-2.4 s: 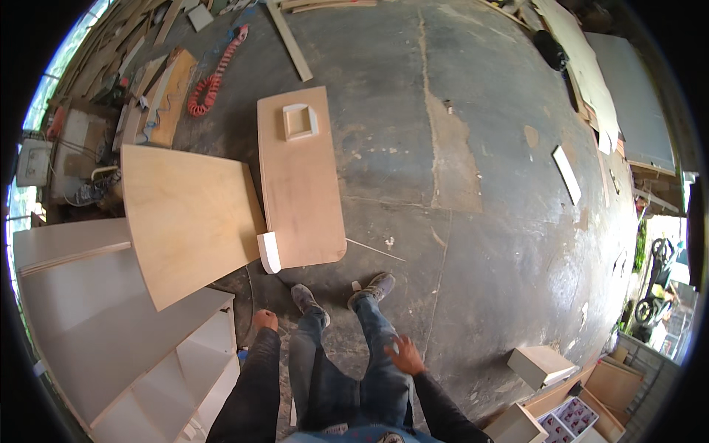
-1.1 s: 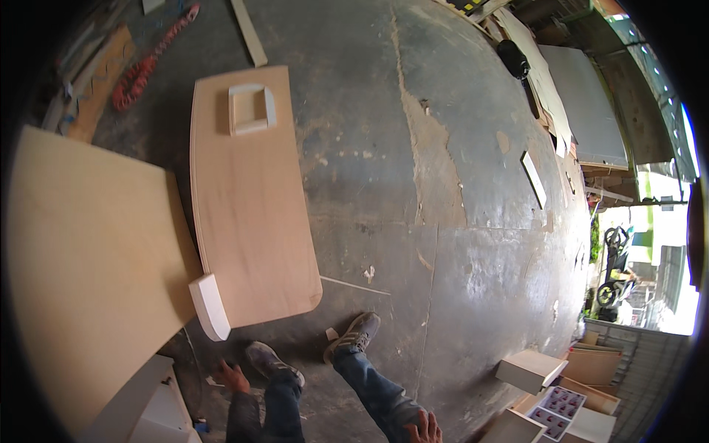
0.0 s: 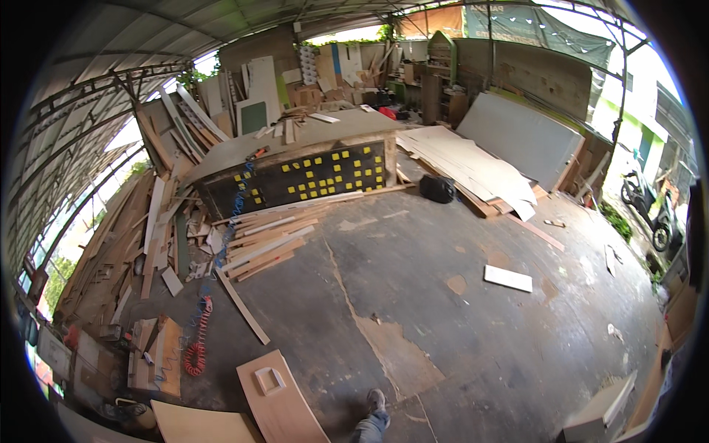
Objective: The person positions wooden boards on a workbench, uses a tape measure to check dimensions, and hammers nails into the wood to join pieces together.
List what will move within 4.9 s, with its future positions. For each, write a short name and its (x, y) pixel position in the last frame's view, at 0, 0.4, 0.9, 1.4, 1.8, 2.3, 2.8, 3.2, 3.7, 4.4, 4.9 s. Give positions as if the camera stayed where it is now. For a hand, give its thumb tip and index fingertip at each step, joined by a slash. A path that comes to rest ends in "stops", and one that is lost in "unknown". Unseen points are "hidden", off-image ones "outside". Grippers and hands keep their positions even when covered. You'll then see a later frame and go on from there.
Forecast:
black and yellow tape measure: hidden hidden (316, 340) (286, 295) (269, 264) (252, 233) (265, 233) (279, 217) (282, 227) (237, 270) (192, 309)
orange nail gun: (258, 153) (258, 153) (258, 153) (258, 153) (258, 153) (258, 153) (260, 155) (262, 156) (234, 171) (165, 220) (133, 266)
blue coiled air hose: (237, 205) (237, 205) (237, 205) (237, 205) (237, 205) (237, 205) (237, 207) (235, 220) (218, 226) (206, 250) (172, 282)
left hand: (328, 417)/(327, 414) (321, 400)/(322, 396) (315, 327)/(322, 330) (305, 290)/(312, 292) (284, 269)/(290, 271) (248, 232)/(250, 232) (260, 234)/(260, 236) (277, 218)/(276, 221) (279, 229)/(277, 232) (233, 277)/(234, 275) (190, 307)/(189, 309)
right hand: outside (421, 375)/(423, 376) (412, 338)/(413, 339) (372, 238)/(373, 239) (329, 221)/(330, 224) (297, 184)/(297, 187) (269, 163)/(269, 166) (267, 165)/(269, 166) (236, 177)/(237, 179) (176, 238)/(178, 240) (150, 284)/(151, 285)

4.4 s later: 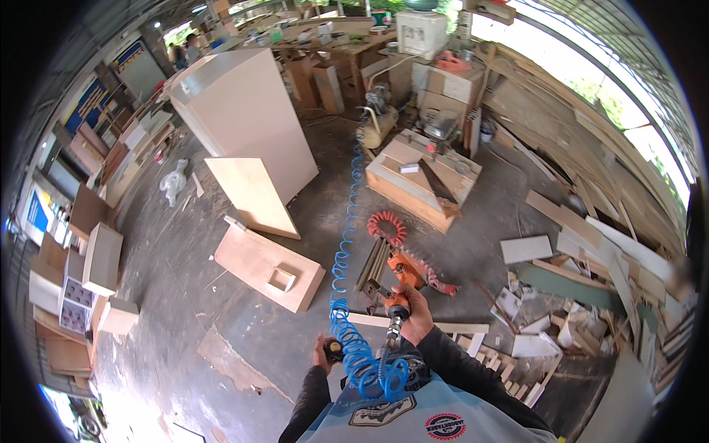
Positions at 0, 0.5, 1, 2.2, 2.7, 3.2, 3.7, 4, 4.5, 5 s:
black and yellow tape measure: (333, 349) (333, 254) (263, 131) (286, 178) (301, 173) (354, 173) (429, 235) (446, 294) (464, 390) outside
orange nail gun: (393, 277) (367, 163) (380, 131) (396, 154) (393, 157) (393, 157) hidden hidden hidden hidden
blue coiled air hose: (349, 332) (358, 242) (302, 142) (351, 167) (362, 174) (362, 174) hidden hidden hidden hidden
left hand: (323, 336)/(335, 340) (338, 253)/(343, 251) (260, 133)/(261, 128) (288, 180)/(289, 180) (301, 178)/(303, 174) (355, 181)/(360, 177) (423, 241)/(433, 239) (420, 277)/(429, 280) (450, 390)/(459, 392) outside
right hand: (399, 288)/(398, 290) (370, 199)/(369, 201) (374, 162)/(373, 164) (392, 166)/(396, 173) (366, 187)/(367, 187) (379, 254)/(378, 259) (334, 329)/(336, 325) (353, 337)/(354, 333) (344, 421)/(345, 419) (313, 424)/(311, 420)

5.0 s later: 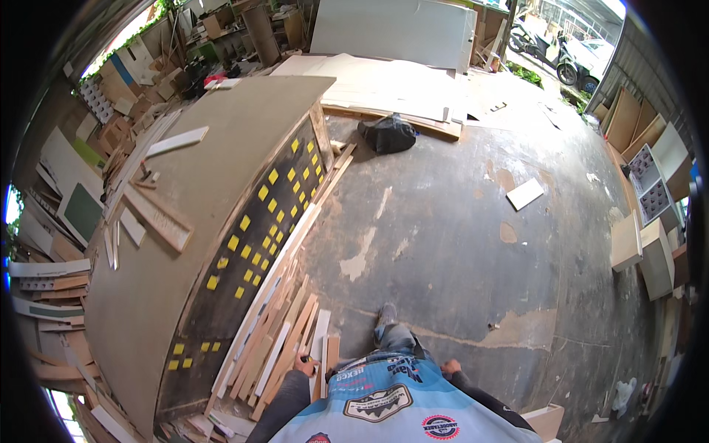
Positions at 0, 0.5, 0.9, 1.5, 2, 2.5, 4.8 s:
black and yellow tape measure: (306, 360) (321, 307) (320, 187) (312, 78) (287, 92) (263, 79) (207, 107)
left hand: (312, 365)/(300, 357) (331, 306)/(320, 302) (328, 189)/(319, 185) (319, 76)/(311, 76) (286, 89)/(282, 94) (262, 77)/(258, 81) (207, 104)/(209, 106)
right hand: (434, 367)/(437, 368) (401, 204)/(399, 207) (425, 202)/(423, 207) (422, 137)/(424, 141) (375, 75)/(377, 77) (341, 75)/(342, 76) (182, 115)/(181, 115)

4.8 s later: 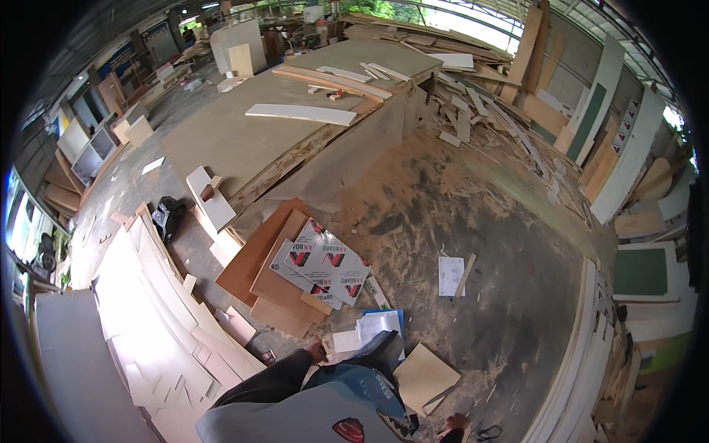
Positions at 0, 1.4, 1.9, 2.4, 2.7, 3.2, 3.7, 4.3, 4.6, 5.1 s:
black and yellow tape measure: (321, 348) (427, 217) (416, 176) (394, 118) (383, 89) (356, 91) stops
bunch of narrow white wood strips: (380, 71) (380, 71) (380, 71) (380, 71) (380, 71) (380, 71) (368, 67) (365, 64) (373, 65) (391, 68)
left hand: (323, 361)/(317, 353) (436, 218)/(428, 214) (425, 175)/(415, 177) (397, 115)/(394, 119) (385, 86)/(381, 88) (358, 92)/(352, 88) (358, 97)/(351, 96) stops
right hand: (444, 416)/(449, 415) (485, 269)/(485, 271) (477, 149)/(475, 150) (422, 124)/(422, 126) (407, 94)/(407, 93) (381, 83)/(380, 77) (369, 78)/(371, 73) (370, 80)/(369, 72) (385, 80)/(385, 75) (404, 83)/(406, 78)

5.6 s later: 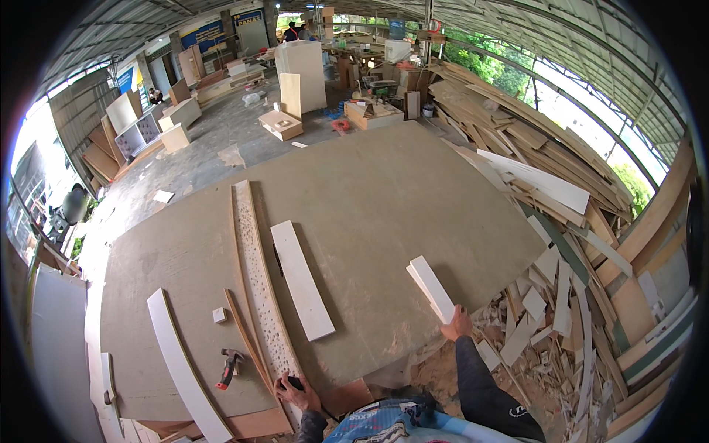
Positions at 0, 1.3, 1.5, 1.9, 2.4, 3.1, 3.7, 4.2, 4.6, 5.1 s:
black and yellow tape measure: (294, 383) (404, 335) (404, 335) (404, 334) (368, 350) hidden hidden (328, 357) stops
bunch of narrow white wood strips: (432, 290) (541, 309) (546, 271) hidden hidden hidden hidden hidden hidden hidden
short wide white board: (300, 280) (300, 280) (300, 280) (300, 280) (300, 280) (300, 280) (300, 280) (296, 276) (316, 246) (429, 233)
left hand: (301, 379)/(287, 374) (397, 338)/(385, 333) (396, 338)/(385, 332) (399, 338)/(383, 332) (368, 354)/(350, 348) (336, 344)/(305, 342) (327, 330)/(295, 333) (318, 334)/(306, 339) (358, 287)/(335, 274) (421, 313)/(412, 299)
right hand: (446, 325)/(458, 306) (529, 330)/(539, 330) (539, 295)/(550, 288) (535, 241)/(544, 234) (392, 292)/(396, 276) (303, 337)/(326, 303) (303, 334)/(324, 305) (302, 333)/(325, 304) (343, 274)/(336, 280) (449, 278)/(431, 269)

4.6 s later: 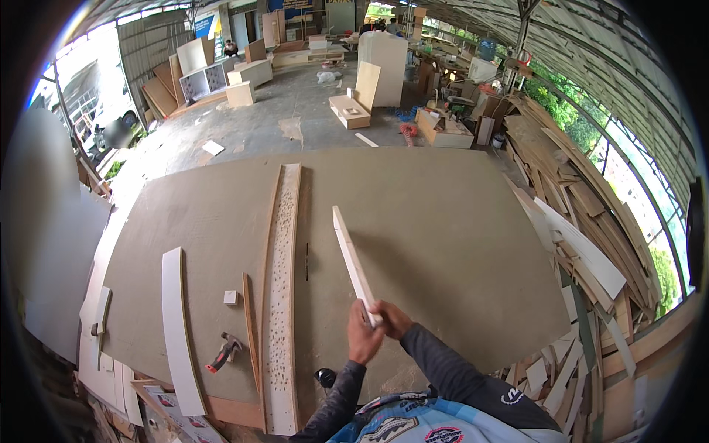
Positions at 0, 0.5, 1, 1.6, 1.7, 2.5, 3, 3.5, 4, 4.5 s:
black and yellow tape measure: (326, 378) (326, 378) (315, 381) (342, 371) (353, 369) (402, 393) outside outside (178, 435) (147, 409)
short wide white board: (356, 266) (473, 288) (579, 333) (572, 321) (567, 316) hidden hidden hidden hidden hidden
long white board: (177, 332) (177, 332) (177, 332) (177, 332) (177, 332) (177, 332) (177, 332) (177, 332) (176, 338) (148, 336)
left hand: (383, 323)/(364, 301) (433, 367)/(430, 350) (328, 374)/(305, 371) (332, 376)/(328, 366) (344, 374)/(338, 365) (400, 388)/(387, 388) outside outside (185, 422)/(189, 419) (167, 400)/(172, 407)
right hand: (373, 306)/(363, 308) (474, 341)/(460, 324) (557, 361)/(569, 364) (562, 345)/(576, 323) (561, 336)/(573, 317) (467, 398)/(465, 393) outside/(364, 437) (224, 405)/(226, 392) (207, 393)/(216, 382) (176, 384)/(184, 384)

